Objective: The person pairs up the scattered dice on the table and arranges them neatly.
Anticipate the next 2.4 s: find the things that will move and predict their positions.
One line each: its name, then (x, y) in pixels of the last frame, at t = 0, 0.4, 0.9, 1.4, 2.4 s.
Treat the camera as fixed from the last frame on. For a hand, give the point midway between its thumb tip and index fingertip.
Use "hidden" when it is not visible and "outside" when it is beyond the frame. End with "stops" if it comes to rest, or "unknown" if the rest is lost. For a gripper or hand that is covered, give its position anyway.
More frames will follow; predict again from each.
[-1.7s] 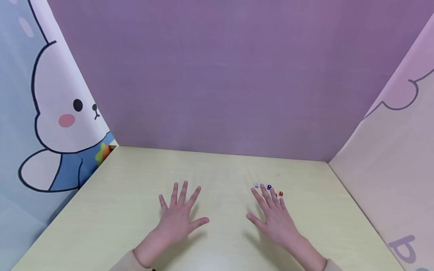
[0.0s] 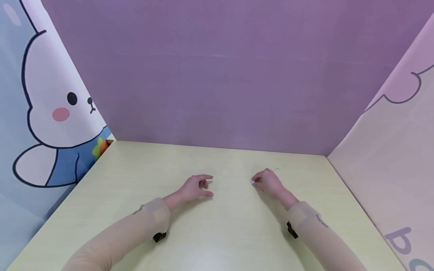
white die: (253, 181) (246, 189) (234, 194) (225, 193) (218, 192)
left hand: (212, 186) (215, 189) (217, 192) stops
right hand: (252, 183) (245, 189) (233, 195) (223, 195) (218, 193)

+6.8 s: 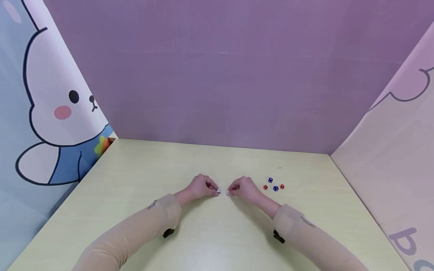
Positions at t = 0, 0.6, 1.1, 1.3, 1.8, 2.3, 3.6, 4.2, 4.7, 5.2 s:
blue die: (276, 188) (276, 188) (276, 188) (276, 188) (276, 188) (276, 188) (274, 190) (270, 197) (260, 201) (249, 203)
right hand: (227, 192) (223, 191) (223, 190) (225, 188) (245, 179) (267, 177) (276, 189) (271, 196) (262, 201) (250, 204)

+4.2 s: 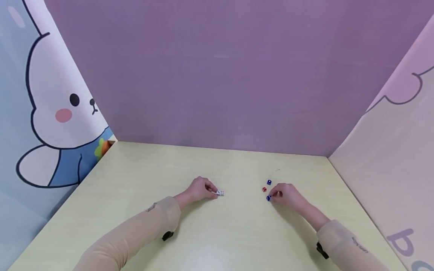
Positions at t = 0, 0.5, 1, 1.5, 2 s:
blue die: (269, 198) (259, 203) (248, 205) (235, 205) (224, 203)
right hand: (270, 197) (261, 203) (249, 205) (236, 205) (225, 203)

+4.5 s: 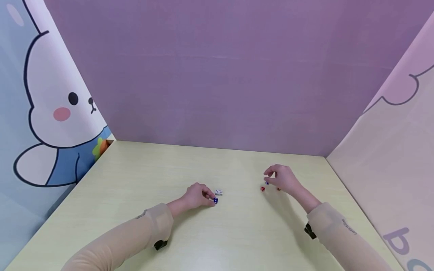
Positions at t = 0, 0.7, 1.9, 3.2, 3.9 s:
blue die: (267, 183) (267, 183) (268, 191) (247, 208) (231, 204)
right hand: (264, 177) (269, 180) (268, 190) (247, 207) (232, 204)

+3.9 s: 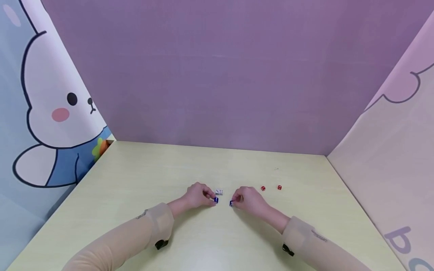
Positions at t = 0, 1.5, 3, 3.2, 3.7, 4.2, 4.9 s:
blue die: (231, 203) (219, 199) stops
red die: (263, 188) (263, 188) (263, 188) (263, 188) (263, 188) (262, 189) (257, 198)
right hand: (232, 203) (221, 200) (264, 186) (265, 187) (264, 188) (263, 190) (257, 200)

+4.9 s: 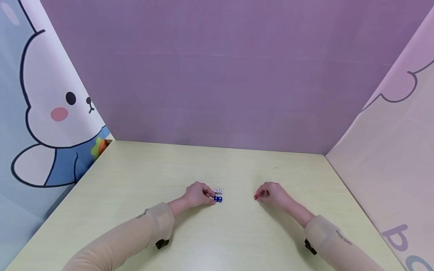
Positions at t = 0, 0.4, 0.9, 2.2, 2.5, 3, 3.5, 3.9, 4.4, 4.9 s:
red die: (256, 197) (250, 203) (243, 209) (215, 211) (213, 209) stops
left hand: (214, 200) (214, 201) (211, 203) (211, 213) stops
right hand: (257, 199) (251, 205) (243, 211) (215, 212) (213, 211) (214, 209) (228, 202) (246, 193) (267, 185) (277, 185)

